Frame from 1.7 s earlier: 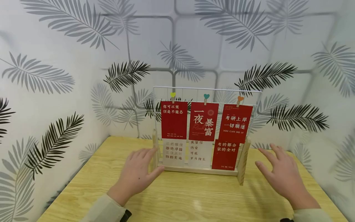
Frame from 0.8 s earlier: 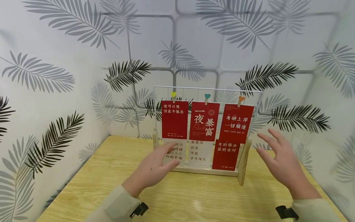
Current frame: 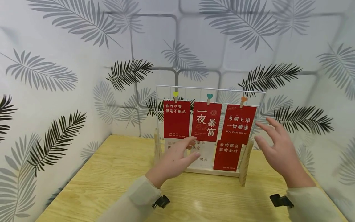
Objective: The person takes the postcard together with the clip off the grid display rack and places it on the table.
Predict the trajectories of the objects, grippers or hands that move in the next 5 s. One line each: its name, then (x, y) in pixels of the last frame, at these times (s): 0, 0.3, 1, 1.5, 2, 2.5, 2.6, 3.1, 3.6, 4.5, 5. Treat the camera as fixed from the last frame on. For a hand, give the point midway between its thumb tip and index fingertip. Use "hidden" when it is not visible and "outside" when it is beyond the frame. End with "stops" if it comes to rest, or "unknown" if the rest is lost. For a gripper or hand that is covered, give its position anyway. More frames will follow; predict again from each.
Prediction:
left hand: (198, 142) (205, 140) (215, 134) (215, 130) (220, 128) (223, 126) stops
right hand: (251, 127) (252, 121) (251, 110) (249, 105) (245, 101) (241, 99) (240, 98) stops

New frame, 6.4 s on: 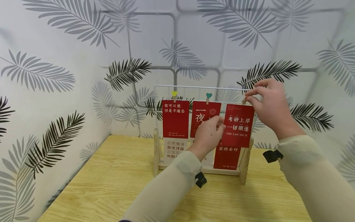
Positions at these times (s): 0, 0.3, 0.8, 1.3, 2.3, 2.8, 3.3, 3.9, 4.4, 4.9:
red postcard reading 考研上岸 / YOU CAN DO IT: (238, 126) (238, 127) (236, 131) (235, 138) (233, 152) (232, 161) (230, 172) (230, 179) (229, 185) (230, 190)
wooden clip with orange heart: (245, 99) (249, 101) (255, 108) (259, 119) (263, 138) (262, 148) (262, 158) (258, 168) (256, 175) (254, 179)
left hand: (222, 123) (222, 124) (221, 127) (220, 134) (218, 148) (217, 155) (216, 165) (216, 172) (216, 176) (217, 181)
right hand: (243, 98) (247, 98) (253, 104) (257, 115) (260, 132) (260, 142) (259, 150) (253, 159) (251, 166) (250, 169)

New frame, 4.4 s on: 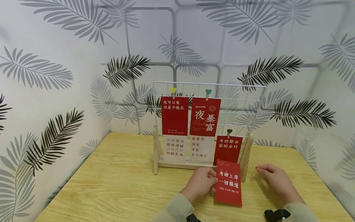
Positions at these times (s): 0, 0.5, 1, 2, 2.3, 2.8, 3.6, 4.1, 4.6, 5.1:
red postcard reading 考研上岸 / YOU CAN DO IT: (229, 183) (229, 188) (231, 191) stops
wooden clip with orange heart: (256, 172) (254, 176) (255, 179) stops
left hand: (215, 173) (216, 179) (217, 181) (217, 181) (217, 175) (218, 170) (214, 161) (212, 155) (211, 152) (206, 146)
right hand: (251, 163) (250, 166) (250, 169) (249, 165) (250, 162) (249, 159) (250, 153) (246, 149) (239, 145) (231, 139)

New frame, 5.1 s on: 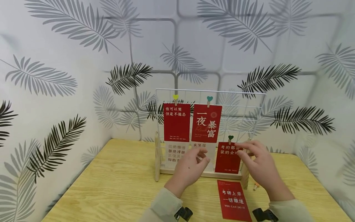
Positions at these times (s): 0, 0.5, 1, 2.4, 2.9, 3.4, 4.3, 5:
left hand: (207, 151) (201, 144) (197, 138) (193, 127) (195, 125) (195, 124) (194, 122) (193, 121)
right hand: (233, 145) (226, 136) (224, 125) (212, 101) (210, 99) stops

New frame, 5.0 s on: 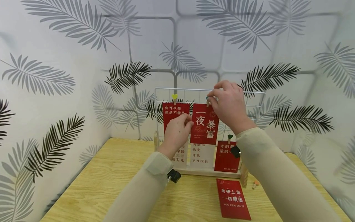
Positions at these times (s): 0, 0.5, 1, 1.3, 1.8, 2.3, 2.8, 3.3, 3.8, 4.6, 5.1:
red postcard reading 一夜暴富: (205, 124) (205, 124) (204, 125) (205, 125) (205, 129) (205, 136) (204, 142) (203, 151) (202, 159) (200, 171) (199, 179)
wooden clip with teal heart: (208, 101) (208, 102) (208, 102) (209, 101) (212, 103) (219, 109) (226, 119) (233, 130) (240, 139) (251, 154) (255, 165)
left hand: (193, 120) (193, 120) (193, 121) (193, 121) (193, 125) (193, 133) (193, 138) (192, 147) (190, 154) (188, 164) (188, 170)
right hand: (207, 98) (208, 99) (208, 100) (208, 97) (212, 100) (219, 107) (226, 115) (233, 126) (239, 134) (249, 149) (252, 158)

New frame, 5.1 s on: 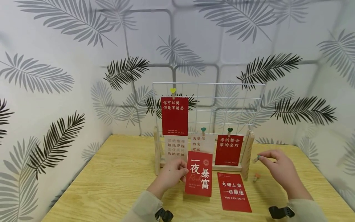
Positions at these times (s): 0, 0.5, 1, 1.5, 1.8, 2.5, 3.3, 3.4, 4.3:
red postcard reading 一夜暴富: (199, 174) (199, 180) (199, 184) (200, 189) (201, 190) (201, 190) stops
wooden clip with teal heart: (256, 159) (259, 169) (260, 176) (260, 179) stops
left hand: (188, 165) (189, 170) (189, 173) (189, 179) (190, 180) (190, 180) (191, 180) (191, 179) (187, 169)
right hand: (253, 152) (255, 160) (256, 166) (256, 168) (256, 170) (256, 171) (256, 172) (256, 171) (255, 160)

